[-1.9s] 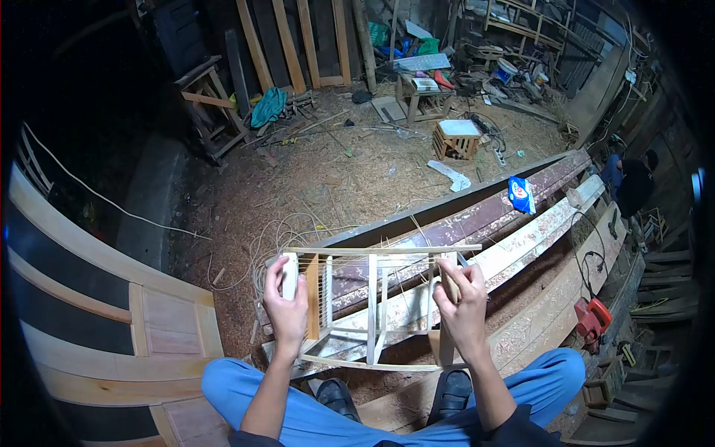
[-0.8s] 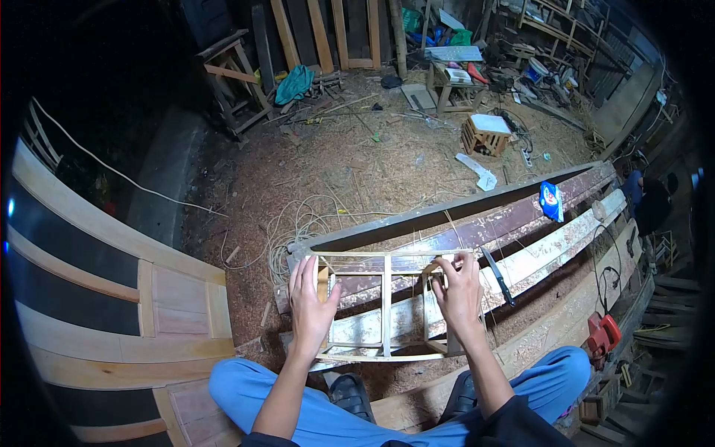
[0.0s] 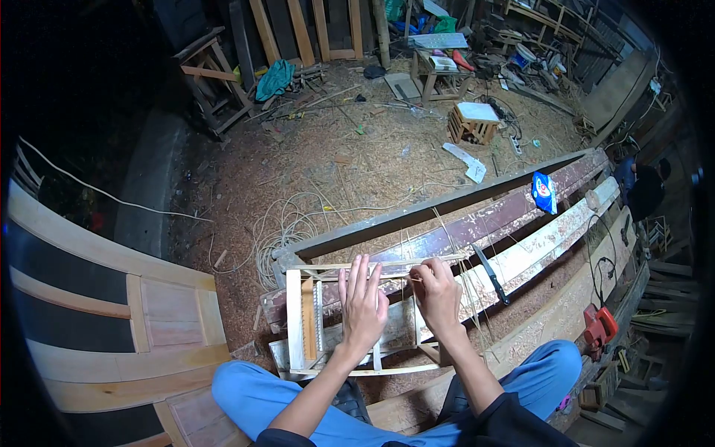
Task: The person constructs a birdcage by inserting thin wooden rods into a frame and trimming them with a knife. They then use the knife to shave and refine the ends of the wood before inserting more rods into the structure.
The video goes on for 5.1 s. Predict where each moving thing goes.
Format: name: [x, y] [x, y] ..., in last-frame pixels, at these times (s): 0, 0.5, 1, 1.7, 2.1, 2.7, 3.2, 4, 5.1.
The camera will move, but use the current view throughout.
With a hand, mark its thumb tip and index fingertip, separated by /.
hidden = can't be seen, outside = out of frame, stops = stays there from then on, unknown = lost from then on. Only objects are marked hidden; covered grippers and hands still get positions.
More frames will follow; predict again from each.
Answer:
left hand: [380, 289]/[379, 262] [380, 293]/[391, 268] [383, 292]/[392, 273] [472, 332]/[477, 319] [502, 304]/[499, 286] [484, 301]/[480, 282] [484, 298]/[480, 280] [489, 277]/[481, 258] [490, 273]/[484, 264]
right hand: [417, 277]/[417, 269] [411, 272]/[417, 267] [413, 277]/[419, 271] [509, 310]/[503, 294] [517, 291]/[517, 283] [485, 290]/[485, 285] [477, 288]/[478, 284] [479, 273]/[479, 273] [479, 275]/[480, 274]

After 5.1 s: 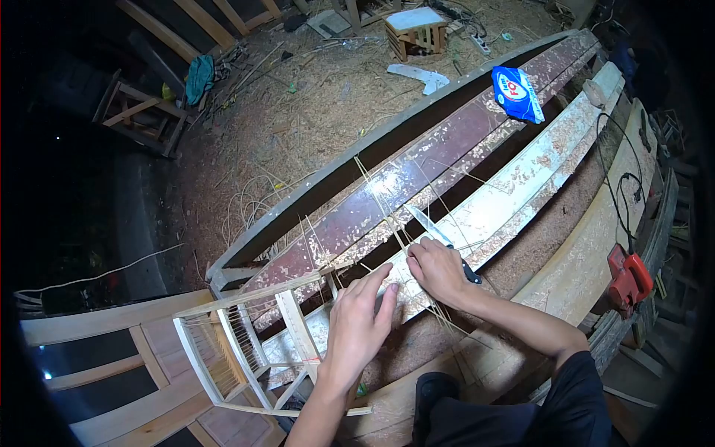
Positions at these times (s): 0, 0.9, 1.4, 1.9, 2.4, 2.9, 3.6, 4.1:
thin wooden rod: hidden hidden [414, 250] [450, 282] [412, 344] [390, 364] [423, 321] [430, 300]
left hand: [393, 285]/[385, 265] [398, 291]/[392, 267] [400, 291]/[393, 267] [411, 297]/[408, 272] [395, 327]/[402, 312] [327, 357]/[324, 327] [414, 317]/[426, 306] [431, 303]/[432, 289]
right hand: [414, 259]/[417, 255] [408, 254]/[415, 252] [411, 244]/[412, 244] [437, 264]/[433, 259] [416, 343]/[407, 335] [426, 372]/[425, 360] [468, 291]/[471, 280] [466, 275]/[463, 254]

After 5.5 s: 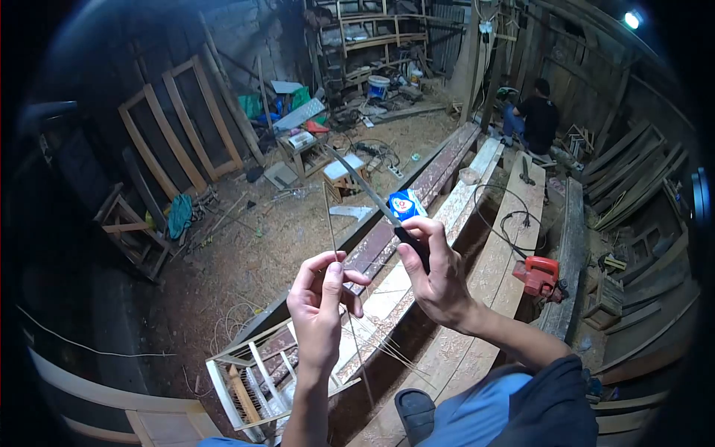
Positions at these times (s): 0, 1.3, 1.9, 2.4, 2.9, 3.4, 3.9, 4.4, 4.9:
black-handled knife: [385, 210] [285, 329] [280, 366] [287, 344] [265, 374] [287, 354] [303, 323] [310, 309] [377, 247]
thin wooden rod: [342, 285] [276, 363] [280, 378] [270, 364] [278, 377] [283, 370] [283, 357] [281, 360] [252, 370]
left hand: [336, 261]/[344, 253] [277, 380]/[279, 357] [286, 377]/[293, 352] [268, 365]/[273, 343] [277, 369]/[279, 343] [283, 369]/[292, 354] [277, 362]/[288, 340] [275, 361]/[285, 342] [247, 368]/[255, 350]
right hand: [402, 248]/[407, 223] [308, 335]/[301, 332] [305, 363]/[297, 357] [310, 342]/[309, 336] [289, 376]/[291, 365] [306, 357]/[307, 346] [318, 324]/[326, 318] [324, 310]/[333, 305] [393, 258]/[403, 263]

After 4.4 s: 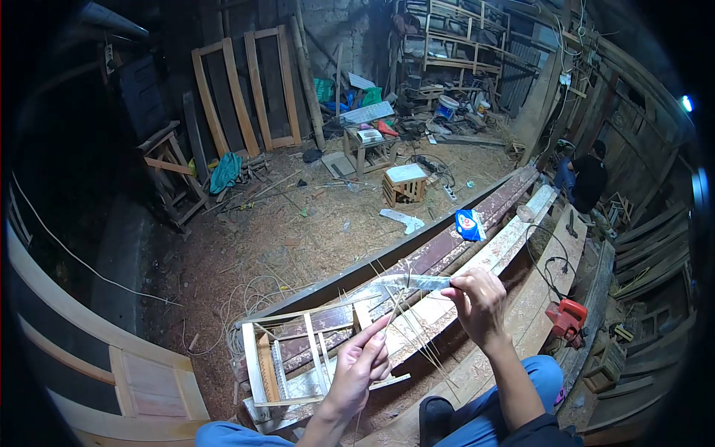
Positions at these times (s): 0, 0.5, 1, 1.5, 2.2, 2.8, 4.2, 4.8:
black-handled knife: [433, 283] [500, 240] [394, 326] [431, 296] [403, 329] [390, 340] [391, 349] [399, 340]
thin wooden rod: [384, 333] [346, 340] [361, 342] [387, 333] [365, 344] [369, 354] [396, 345] [385, 350]
left hand: [381, 333]/[392, 314] [345, 336]/[354, 317] [367, 335]/[378, 337] [384, 339]/[394, 340] [372, 340]/[382, 321] [386, 347]/[391, 338] [400, 354]/[403, 341] [396, 348]/[399, 339]
right hand: [445, 287]/[457, 283] [511, 252]/[515, 260] [403, 333]/[418, 318] [438, 303]/[454, 289] [413, 337]/[425, 322] [405, 344]/[417, 329] [401, 353]/[416, 335] [414, 341]/[427, 325]

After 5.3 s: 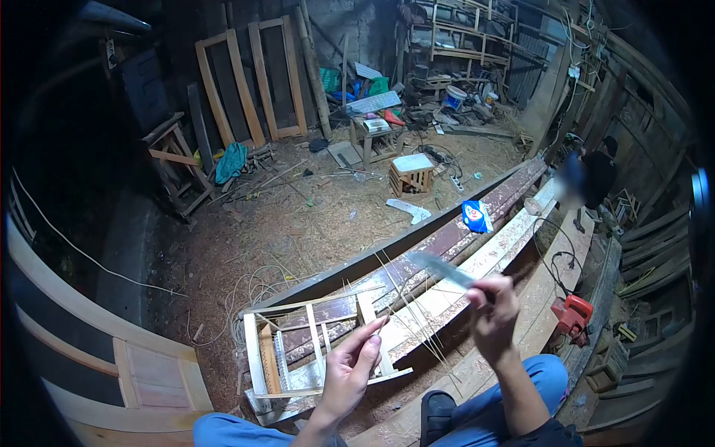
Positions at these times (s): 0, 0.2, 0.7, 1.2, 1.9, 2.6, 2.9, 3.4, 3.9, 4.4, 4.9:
black-handled knife: [456, 276] [390, 342] [455, 265] [393, 338] [464, 256] [454, 262] [445, 311] [482, 296] [530, 242] [394, 342] [372, 317]
thin wooden rod: [378, 332] [382, 340] [400, 338] [380, 330] [384, 328] [405, 322] [411, 306] [463, 299] [466, 300] [405, 331] [348, 342]
left hand: [377, 338]/[384, 318] [391, 348]/[393, 322] [392, 347]/[398, 327] [390, 341]/[389, 314] [385, 336]/[389, 315] [407, 331]/[409, 315] [419, 316]/[416, 296] [469, 301]/[472, 290] [470, 298]/[473, 289] [409, 343]/[406, 316] [347, 346]/[359, 338]
right hand: [465, 289]/[479, 281] [404, 348]/[415, 333] [466, 277]/[473, 275] [403, 347]/[418, 329] [475, 269]/[482, 268] [463, 274]/[474, 270] [454, 318]/[465, 299] [489, 299]/[502, 286] [539, 247]/[541, 251] [409, 348]/[419, 325] [381, 323]/[396, 307]

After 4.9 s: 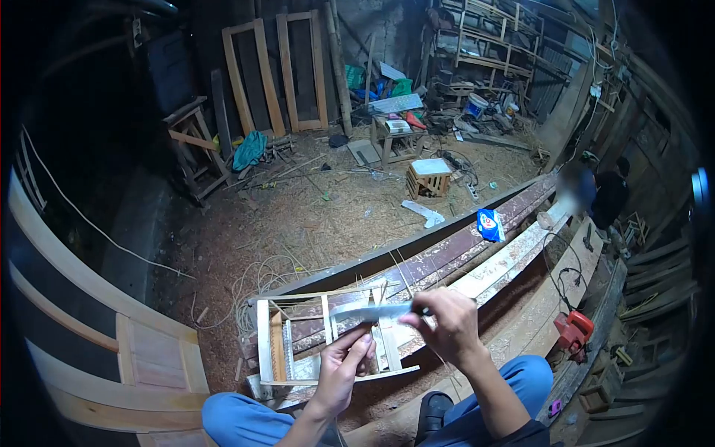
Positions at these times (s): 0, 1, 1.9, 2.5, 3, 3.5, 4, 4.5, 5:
black-handled knife: [393, 310] [379, 339] [434, 289] [455, 282] [379, 336] [478, 242] [380, 329] [405, 317] [390, 329]
thin wooden rod: [368, 333] [384, 333] [387, 322] [351, 328] [374, 346] [367, 337] [373, 345] [376, 337] [370, 330]
left hand: [366, 337]/[378, 329] [381, 346]/[387, 319] [380, 331]/[390, 311] [350, 332]/[361, 311] [380, 350]/[387, 325] [365, 336]/[377, 329] [376, 348]/[384, 333] [383, 340]/[387, 336] [372, 340]/[379, 328]
right hand: [402, 316]/[417, 302] [387, 343]/[405, 323] [438, 294]/[459, 280] [460, 289]/[473, 279] [389, 342]/[404, 320] [487, 254]/[492, 258] [391, 334]/[405, 317] [413, 319]/[424, 302] [397, 335]/[410, 318]

